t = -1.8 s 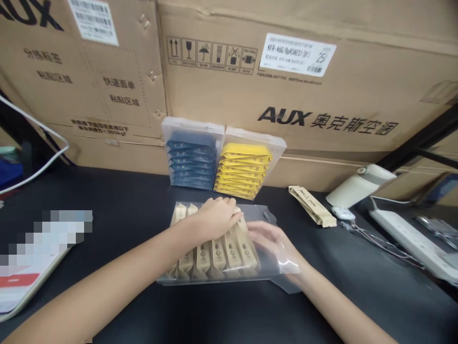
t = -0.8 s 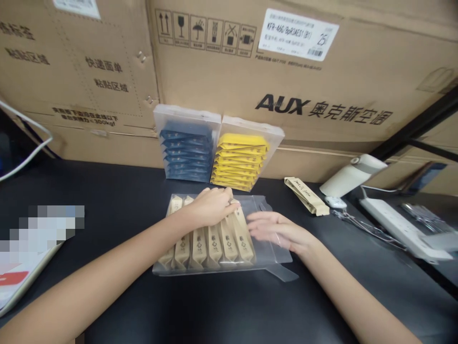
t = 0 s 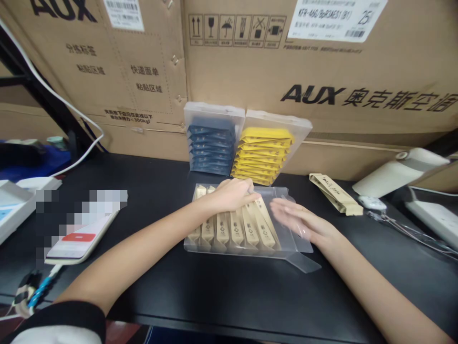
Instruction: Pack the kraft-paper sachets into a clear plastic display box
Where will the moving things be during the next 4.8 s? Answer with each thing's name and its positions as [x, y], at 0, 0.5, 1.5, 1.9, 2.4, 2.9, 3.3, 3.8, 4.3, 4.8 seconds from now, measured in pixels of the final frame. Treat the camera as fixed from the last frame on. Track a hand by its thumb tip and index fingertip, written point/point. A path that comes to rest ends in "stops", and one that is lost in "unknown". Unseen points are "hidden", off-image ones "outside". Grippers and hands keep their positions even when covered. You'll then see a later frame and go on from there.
kraft-paper sachet: [336, 192] [336, 192] [331, 184] [335, 196] [318, 209] [309, 215] [299, 220] [296, 227] [289, 227] [284, 228]
right hand: [283, 207]/[277, 200] [294, 197]/[291, 197] [342, 182]/[363, 178] [352, 178]/[345, 184] [328, 189]/[310, 184] [314, 195]/[300, 187] [302, 199]/[300, 198] [302, 216]/[300, 205] [291, 213]/[290, 206] [287, 213]/[279, 200]

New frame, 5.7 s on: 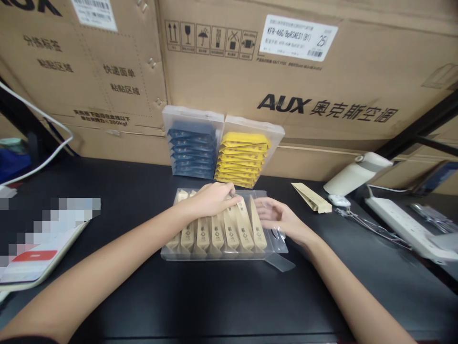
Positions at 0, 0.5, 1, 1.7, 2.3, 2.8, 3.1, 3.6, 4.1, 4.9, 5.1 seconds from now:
kraft-paper sachet: [312, 198] [312, 198] [312, 198] [308, 196] [309, 192] [284, 211] [299, 226] [284, 225] [287, 241] [267, 227] [267, 227]
left hand: [242, 198]/[234, 198] [242, 198]/[233, 198] [243, 196]/[242, 191] [246, 207]/[252, 206] [247, 207]/[254, 195] [249, 211]/[241, 182] stops
right hand: [258, 225]/[253, 204] [262, 238]/[253, 225] [260, 243]/[253, 222] [314, 195]/[313, 191] [331, 185]/[329, 187] [294, 207]/[290, 200] [294, 204]/[293, 206] [285, 208]/[285, 210] [274, 216]/[268, 217] [272, 219]/[262, 208] [271, 220]/[262, 213]

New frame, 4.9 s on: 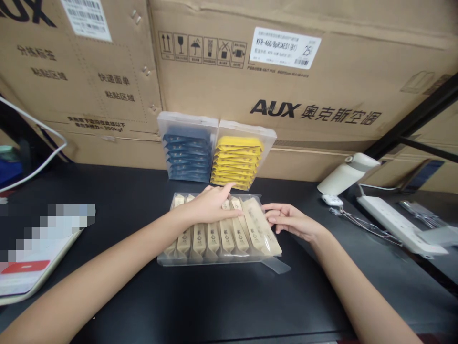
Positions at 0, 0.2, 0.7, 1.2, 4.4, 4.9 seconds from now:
clear plastic display box: [216, 230] [217, 230] [217, 231] [217, 231] [293, 214] [287, 218]
kraft-paper sachet: [262, 228] [262, 228] [260, 228] [253, 228] [287, 209] [287, 209]
left hand: [245, 214]/[237, 185] [245, 214]/[238, 185] [245, 214]/[238, 186] [244, 214]/[238, 186] [233, 253]/[288, 235] unknown

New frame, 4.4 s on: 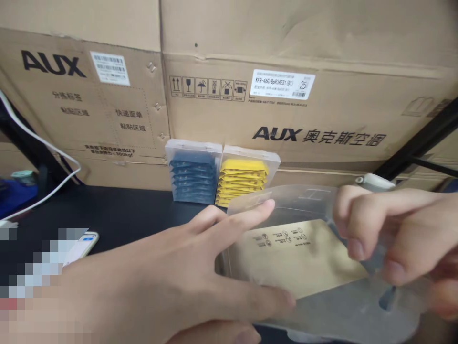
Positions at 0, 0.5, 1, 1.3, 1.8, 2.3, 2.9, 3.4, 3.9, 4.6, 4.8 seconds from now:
clear plastic display box: [304, 266] [298, 265] [288, 251] [269, 250] [274, 252] [274, 249] [263, 254] [264, 261] [262, 252] [264, 249] [265, 249]

